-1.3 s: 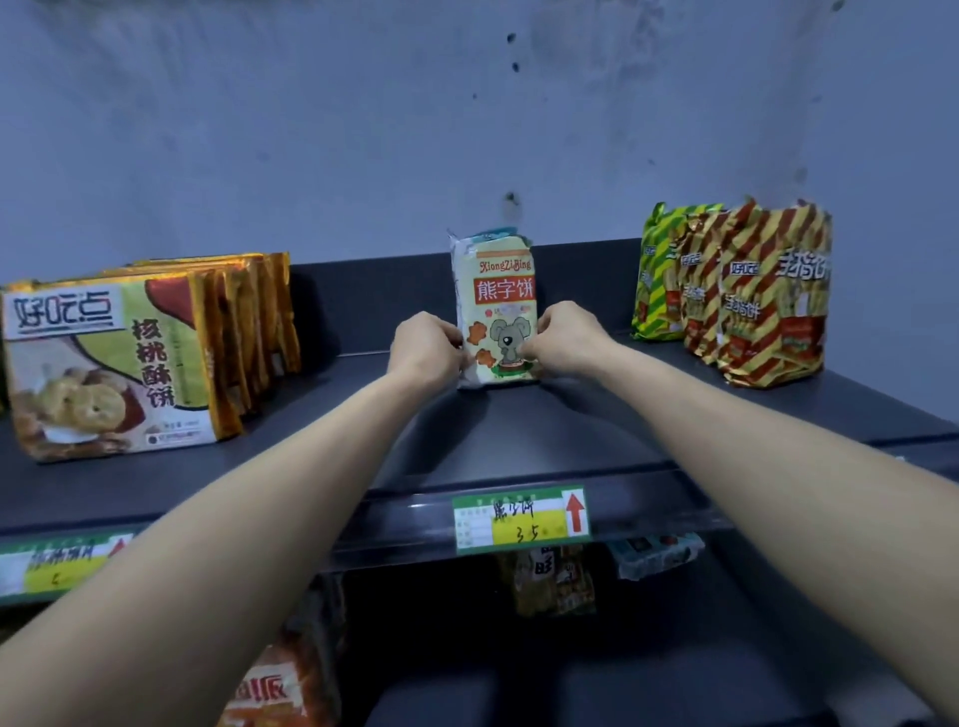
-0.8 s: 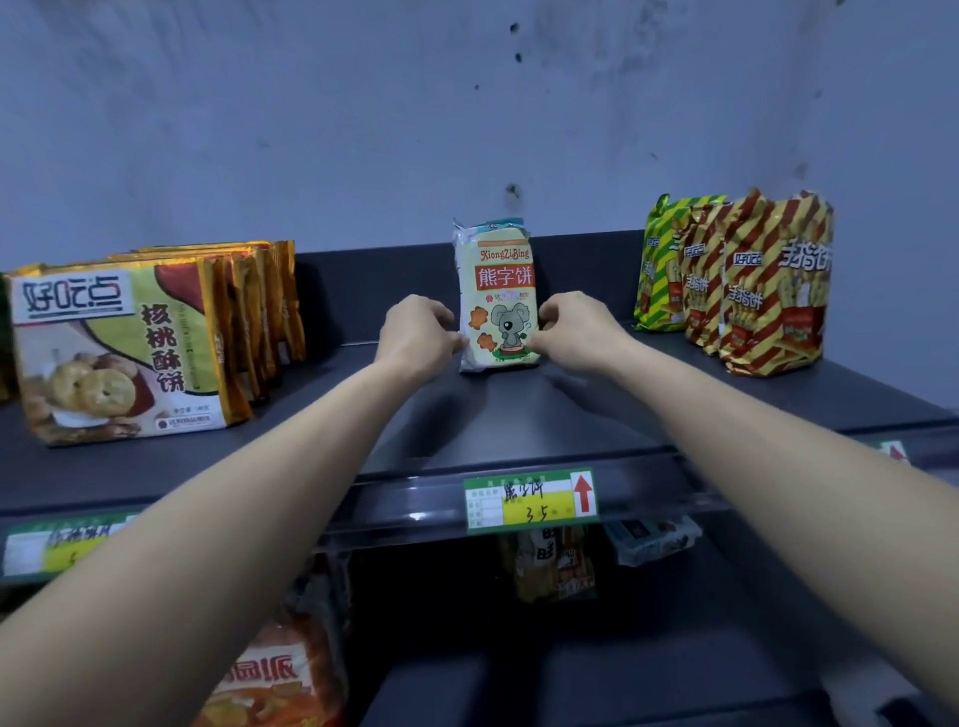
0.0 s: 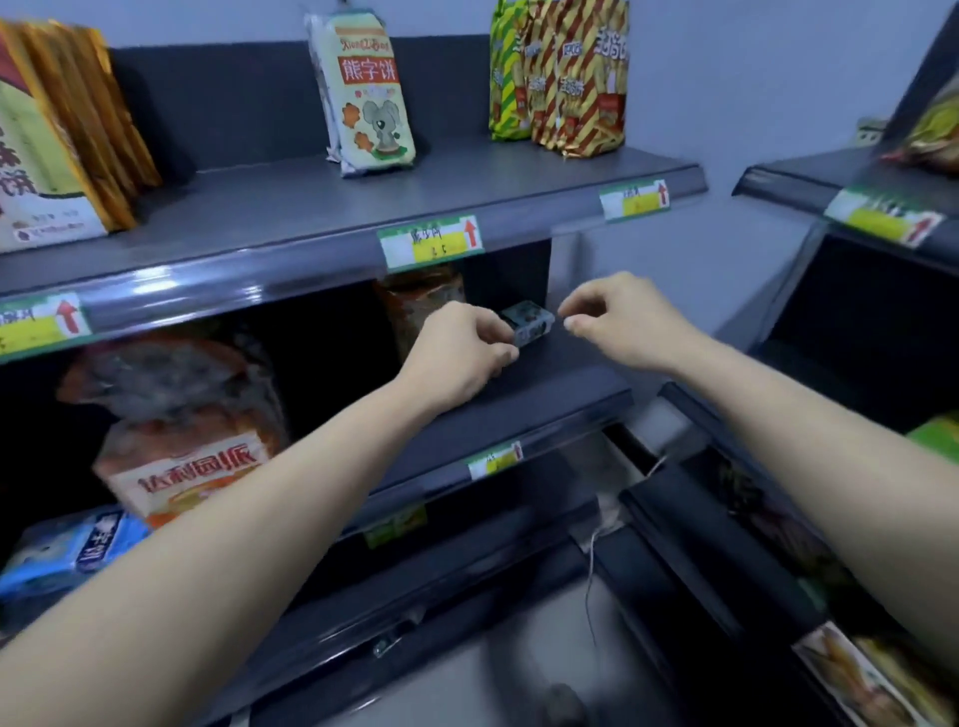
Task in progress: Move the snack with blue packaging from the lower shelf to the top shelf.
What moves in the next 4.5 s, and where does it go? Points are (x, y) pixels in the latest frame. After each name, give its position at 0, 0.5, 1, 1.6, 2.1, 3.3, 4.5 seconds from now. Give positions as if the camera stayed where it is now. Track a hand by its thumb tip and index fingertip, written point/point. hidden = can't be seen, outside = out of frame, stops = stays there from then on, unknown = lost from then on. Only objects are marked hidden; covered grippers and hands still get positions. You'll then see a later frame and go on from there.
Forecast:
teal koala biscuit packet: (524, 322) (524, 322) (522, 320) (526, 333) (563, 355) (413, 66) (382, 77)
left hand: (512, 349)/(513, 346) (551, 347)/(549, 353) (540, 344)/(538, 349) (523, 339)/(520, 351) (541, 367)/(541, 374) (372, 130)/(382, 124) (338, 129)/(332, 106)
right hand: (569, 316)/(557, 313) (584, 314)/(578, 317) (543, 320)/(536, 315) (536, 336)/(540, 338) (565, 366)/(575, 367) (449, 131)/(443, 111) (412, 117)/(408, 97)

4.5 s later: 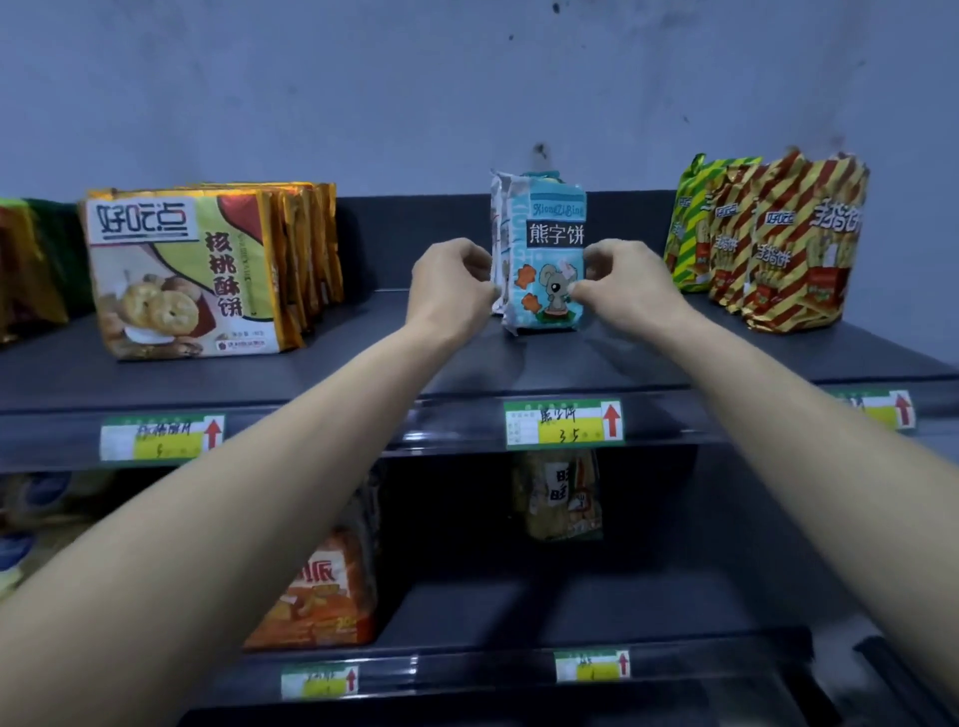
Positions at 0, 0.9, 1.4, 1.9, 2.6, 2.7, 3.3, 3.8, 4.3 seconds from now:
teal koala biscuit packet: (544, 255) (419, 318) stops
blue koala biscuit packet: hidden outside (91, 633) (146, 611) (149, 602) (144, 593) (26, 662) outside (125, 498)
left hand: (492, 290)/(492, 268) outside (44, 625)/(58, 611) (141, 580)/(160, 563) (143, 576)/(139, 576) (143, 564)/(140, 563) (2, 665)/outside outside (132, 517)/(91, 542)
right hand: (571, 283)/(571, 261) (40, 648)/(60, 611) (112, 644)/(121, 648) (118, 665)/(123, 671) (140, 622)/(152, 610) (140, 612)/(152, 601) (37, 686)/(44, 665) outside (198, 544)/(222, 465)

